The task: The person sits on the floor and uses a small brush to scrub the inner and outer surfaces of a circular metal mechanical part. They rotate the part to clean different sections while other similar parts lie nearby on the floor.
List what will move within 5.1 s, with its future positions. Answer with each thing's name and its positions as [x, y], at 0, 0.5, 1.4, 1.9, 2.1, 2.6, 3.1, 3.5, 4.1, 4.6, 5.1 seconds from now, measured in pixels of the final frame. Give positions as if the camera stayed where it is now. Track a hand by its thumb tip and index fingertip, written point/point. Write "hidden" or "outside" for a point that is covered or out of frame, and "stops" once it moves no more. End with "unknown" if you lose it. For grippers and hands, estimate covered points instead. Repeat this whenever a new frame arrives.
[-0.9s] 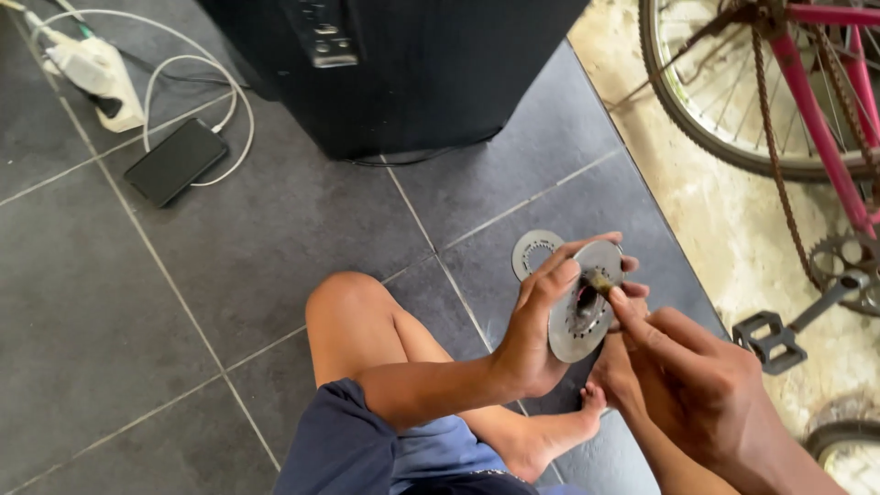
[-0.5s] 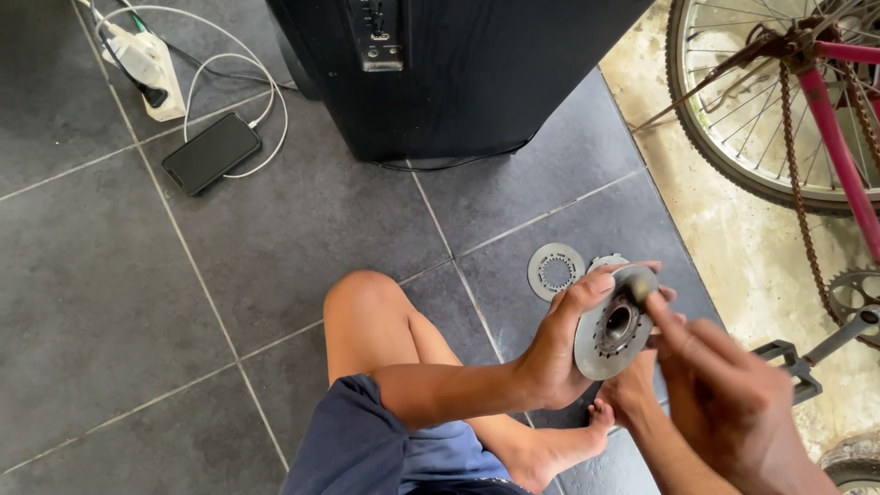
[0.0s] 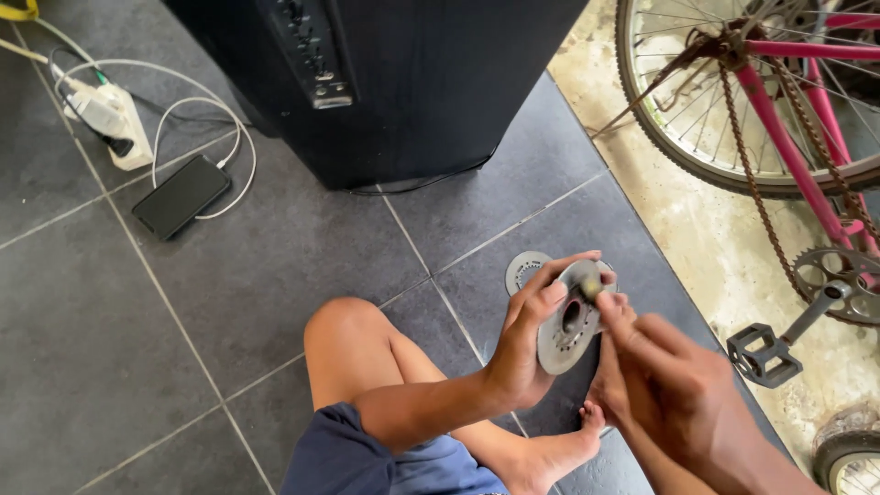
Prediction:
round metal clutch hub: [573, 316] [569, 319] [579, 325] [567, 317] [568, 316] [566, 313] [561, 308] [566, 308] [569, 308] [591, 338] [603, 330]
small yellow-handled brush: [598, 296] [585, 301] [598, 300] [600, 290] [600, 292] [590, 303] [580, 308] [583, 304] [589, 307] [625, 329] [625, 348]
left hand: [560, 287]/[596, 259] [553, 289]/[596, 261] [553, 289]/[607, 272] [543, 286]/[587, 258] [549, 290]/[589, 258] [548, 287]/[587, 254] [538, 277]/[583, 253] [550, 283]/[587, 251] [557, 283]/[592, 252] [590, 318]/[628, 284] [607, 343]/[649, 302]
right hand: [628, 357]/[604, 303] [622, 360]/[592, 311] [632, 357]/[603, 308] [633, 353]/[604, 299] [627, 352]/[601, 301] [630, 360]/[591, 309] [620, 356]/[579, 314] [627, 360]/[582, 311] [620, 360]/[587, 311] [625, 340]/[627, 337] [621, 358]/[623, 350]

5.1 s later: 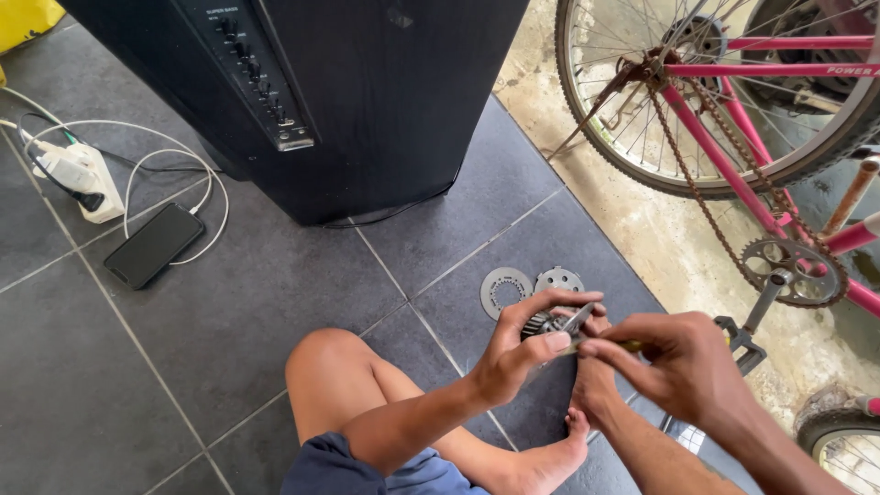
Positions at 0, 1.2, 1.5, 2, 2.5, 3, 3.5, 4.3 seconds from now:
round metal clutch hub: [561, 327] [562, 343] [559, 338] [558, 338] [556, 346] [562, 350] [555, 343] [550, 338]
small yellow-handled brush: [588, 345] [605, 330] [591, 336] [585, 340] [585, 339] [612, 321] [592, 329] [580, 335]
left hand: [564, 338]/[600, 298] [564, 318]/[605, 301] [560, 317]/[600, 299] [556, 316]/[599, 295] [555, 320]/[598, 299] [558, 322]/[600, 308] [550, 311]/[588, 294] [550, 318]/[587, 288]
right hand: [585, 354]/[587, 348] [608, 339]/[611, 338] [590, 346]/[596, 347] [582, 349]/[593, 349] [586, 345]/[595, 351] [609, 329]/[612, 336] [590, 337]/[597, 351] [581, 343]/[591, 350]

